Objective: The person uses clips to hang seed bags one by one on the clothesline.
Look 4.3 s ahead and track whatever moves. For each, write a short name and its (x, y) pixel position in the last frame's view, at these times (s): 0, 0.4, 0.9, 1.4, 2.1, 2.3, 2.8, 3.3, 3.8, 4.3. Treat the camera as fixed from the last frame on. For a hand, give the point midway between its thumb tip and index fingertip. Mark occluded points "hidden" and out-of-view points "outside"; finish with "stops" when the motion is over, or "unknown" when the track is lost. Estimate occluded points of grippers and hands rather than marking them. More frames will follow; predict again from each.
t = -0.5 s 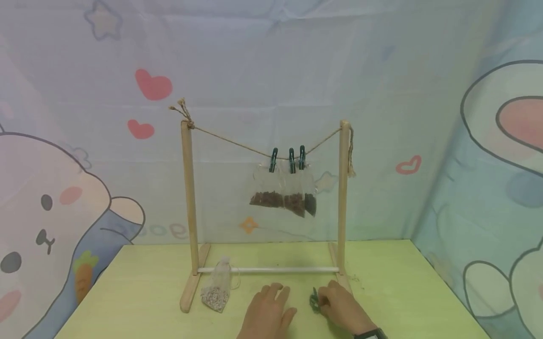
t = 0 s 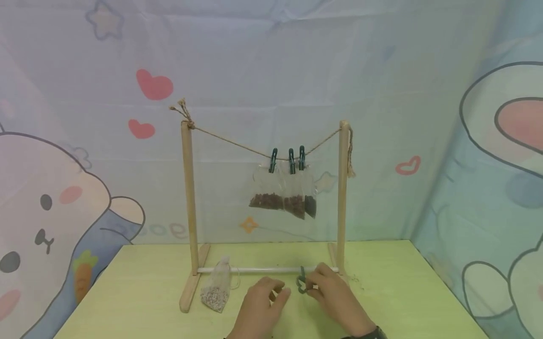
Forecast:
dark green plastic clip: (301, 282) (290, 278) (287, 277) (291, 277) (294, 281) (295, 278) (294, 281) (294, 283) (293, 286) (294, 272)
mesh bag of pale seeds: (217, 287) (217, 287) (217, 287) (217, 287) (217, 287) (217, 287) (217, 287) (221, 287) (222, 289) (227, 275)
left hand: (296, 279) (297, 279) (292, 278) (292, 279) (285, 272) (256, 257) (233, 254) (234, 260) (233, 264) (238, 251)
right hand: (312, 282) (301, 283) (297, 277) (303, 262) (306, 263) (305, 261) (303, 263) (301, 268) (302, 270) (305, 262)

